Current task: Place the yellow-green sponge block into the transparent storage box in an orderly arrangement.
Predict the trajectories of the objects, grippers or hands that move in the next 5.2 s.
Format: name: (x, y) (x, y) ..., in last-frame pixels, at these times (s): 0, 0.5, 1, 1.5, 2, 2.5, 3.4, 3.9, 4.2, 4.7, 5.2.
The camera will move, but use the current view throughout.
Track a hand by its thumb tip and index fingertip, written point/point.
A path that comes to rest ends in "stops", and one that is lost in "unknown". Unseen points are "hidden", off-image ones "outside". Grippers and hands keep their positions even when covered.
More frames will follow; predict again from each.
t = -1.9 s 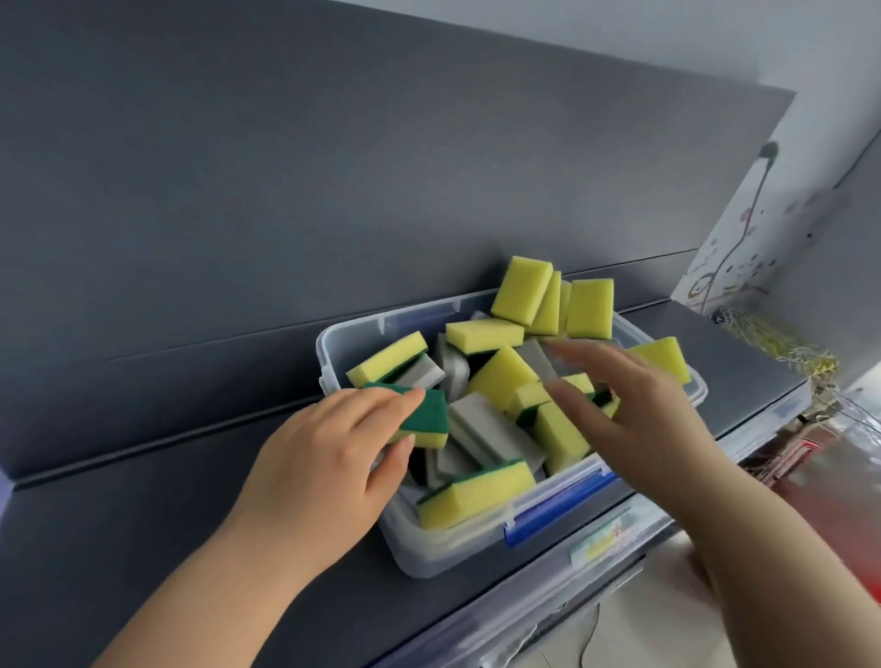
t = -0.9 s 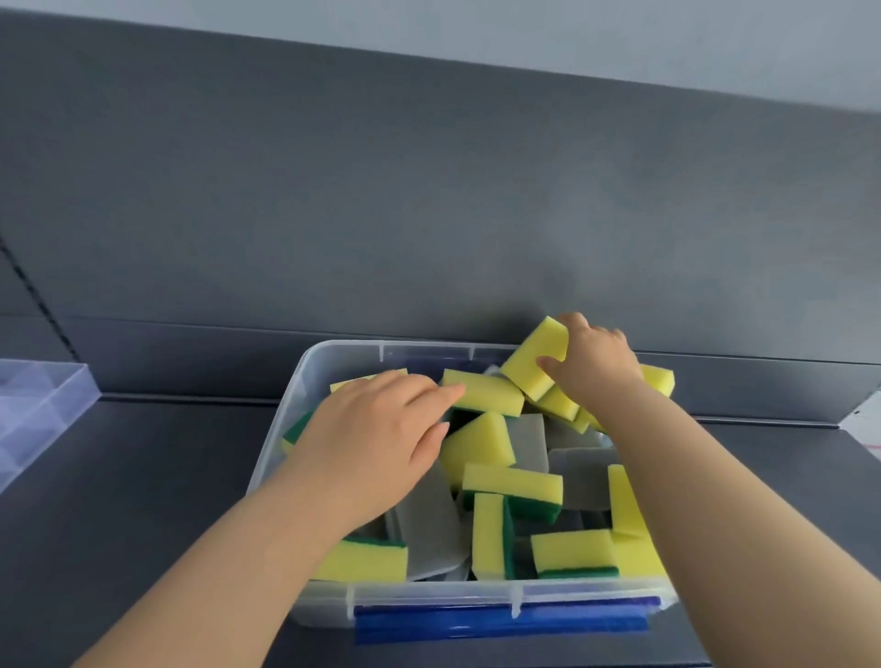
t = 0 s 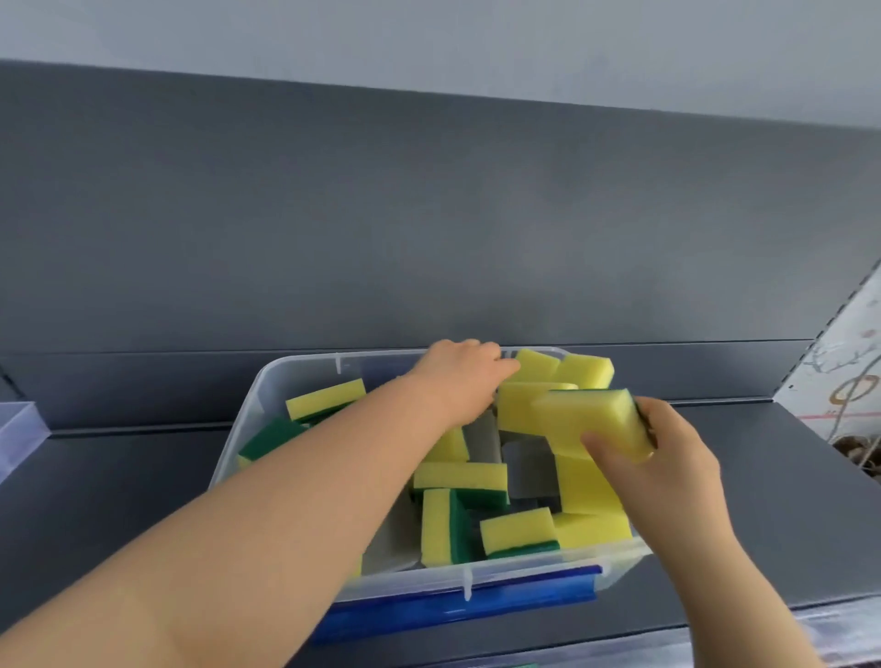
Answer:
yellow-green sponge: (592, 421) (616, 442) (523, 432) (156, 522) outside outside outside outside outside outside outside
yellow-green sponge: (535, 365) (550, 393) (396, 423) outside outside outside outside outside outside outside outside
left hand: (494, 382)/(515, 357) (554, 405)/(575, 366) (386, 437)/(404, 391) outside outside outside outside outside outside outside outside
right hand: (590, 431)/(615, 396) (607, 455)/(638, 423) (511, 455)/(541, 416) (184, 567)/(191, 489) outside outside outside outside outside outside outside

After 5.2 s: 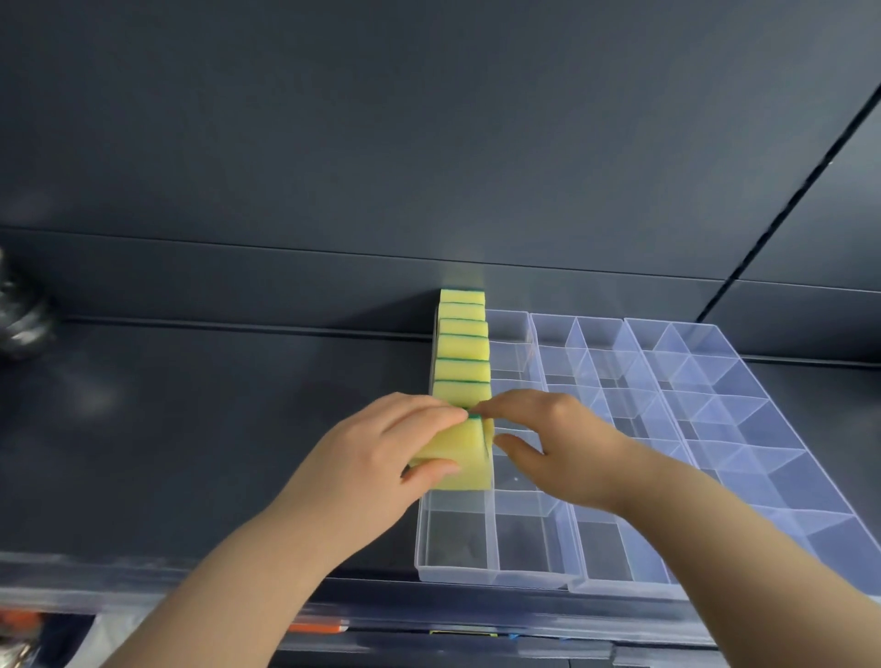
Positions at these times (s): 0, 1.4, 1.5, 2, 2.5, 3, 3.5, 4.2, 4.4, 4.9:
yellow-green sponge: (456, 453) (463, 477) (465, 477) (446, 460) stops
left hand: (454, 459)/(460, 407) (442, 475)/(451, 464) (446, 468)/(458, 453) outside outside outside outside outside outside outside
right hand: (492, 431)/(461, 401) (481, 490)/(462, 456) (481, 489)/(464, 447) outside outside outside outside outside outside outside

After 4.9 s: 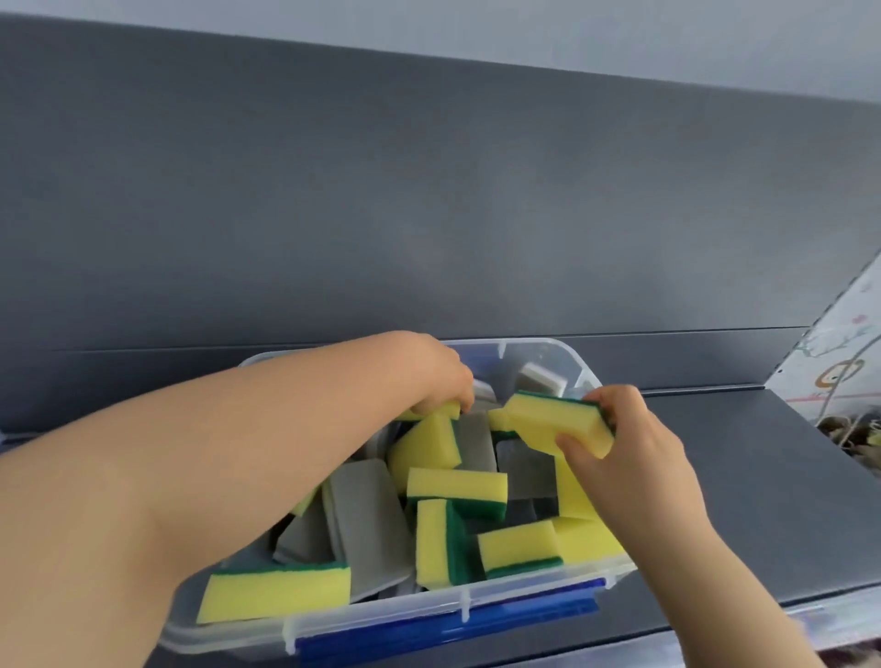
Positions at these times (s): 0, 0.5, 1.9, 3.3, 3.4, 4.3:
yellow-green sponge: (557, 423) (520, 417) outside outside outside outside
yellow-green sponge: (432, 410) (416, 393) hidden hidden hidden hidden
left hand: (421, 395)/(466, 407) (410, 382)/(424, 356) unknown
right hand: (562, 429)/(583, 394) (524, 420)/(542, 383) outside outside outside outside

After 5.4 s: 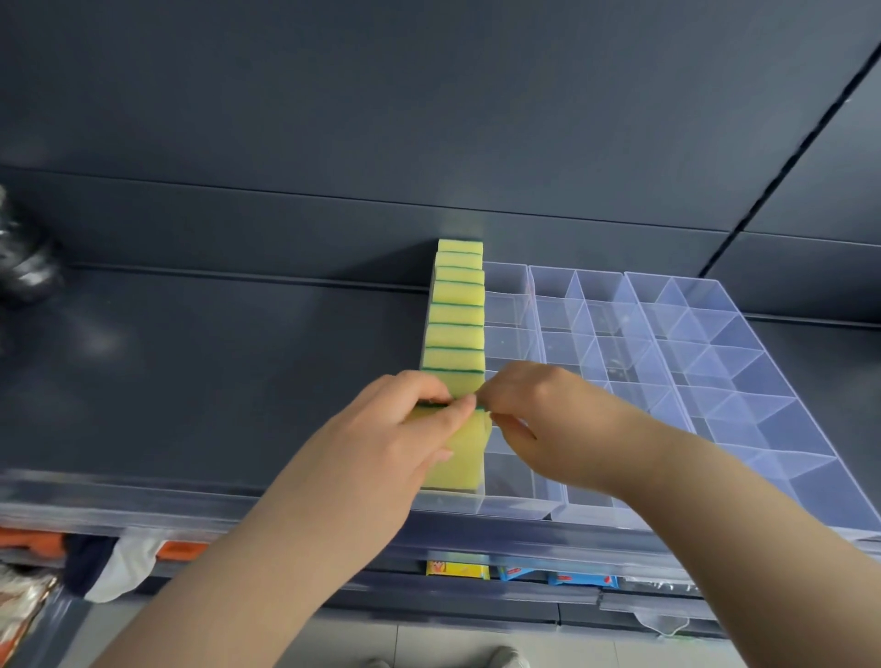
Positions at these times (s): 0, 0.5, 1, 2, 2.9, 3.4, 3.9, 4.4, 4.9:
yellow-green sponge: (457, 450) (460, 467) stops
left hand: (435, 453)/(475, 403) (451, 463)/(465, 436) (436, 464)/(455, 450) outside outside outside outside outside outside
right hand: (503, 413)/(471, 420) (494, 407)/(454, 399) (452, 444)/(454, 425) outside outside outside outside outside outside

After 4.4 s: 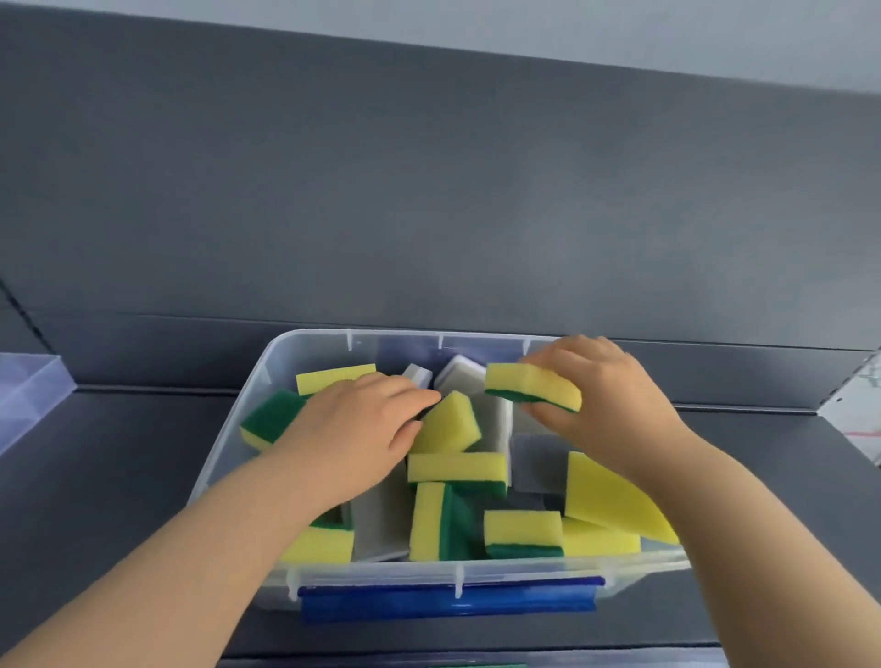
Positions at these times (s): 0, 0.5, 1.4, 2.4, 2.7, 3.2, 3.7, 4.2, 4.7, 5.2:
yellow-green sponge: (533, 387) (537, 435) (487, 386) (262, 514) outside outside outside outside outside outside
yellow-green sponge: (447, 423) (441, 434) (403, 384) (113, 509) outside outside outside outside outside outside
left hand: (420, 416)/(439, 392) (429, 427)/(455, 413) (407, 382)/(429, 330) (62, 540)/(59, 482) outside outside outside outside outside outside
right hand: (523, 406)/(518, 362) (553, 463)/(523, 422) (491, 402)/(477, 314) (229, 535)/(258, 459) outside outside outside outside outside outside

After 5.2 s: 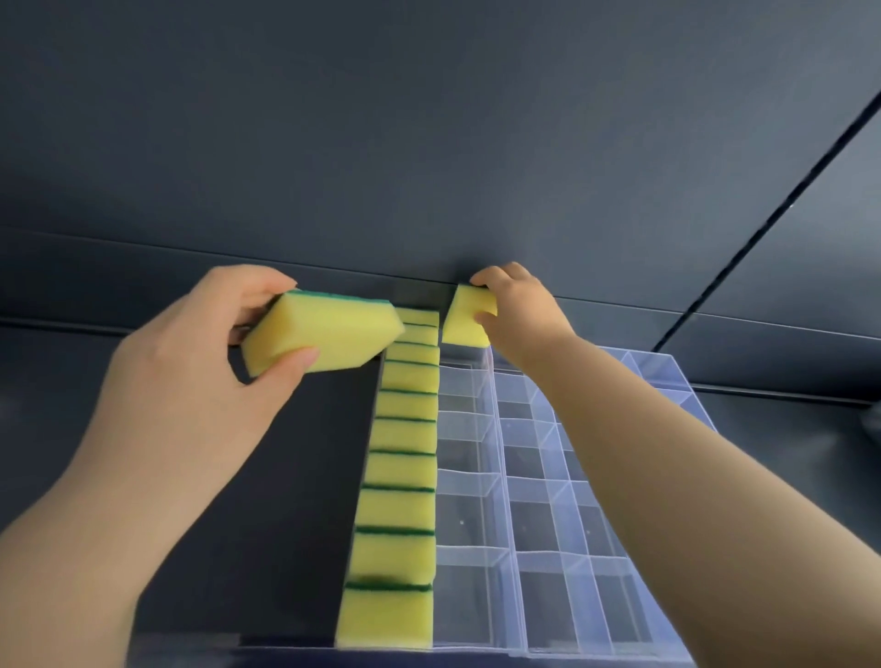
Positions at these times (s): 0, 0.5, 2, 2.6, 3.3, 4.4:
yellow-green sponge: (469, 317) (463, 323) hidden hidden hidden (569, 400)
yellow-green sponge: (322, 332) (317, 317) (471, 335) (471, 345) (472, 361) (569, 451)
left hand: (322, 364)/(302, 283) (318, 349)/(310, 272) (468, 327)/(482, 292) (472, 325)/(480, 316) (457, 342)/(478, 341) (545, 499)/(542, 419)
right hand: (480, 308)/(473, 272) (475, 309)/(467, 276) (494, 353)/(470, 314) (488, 361)/(475, 321) (482, 347)/(472, 317) (637, 500)/(591, 403)

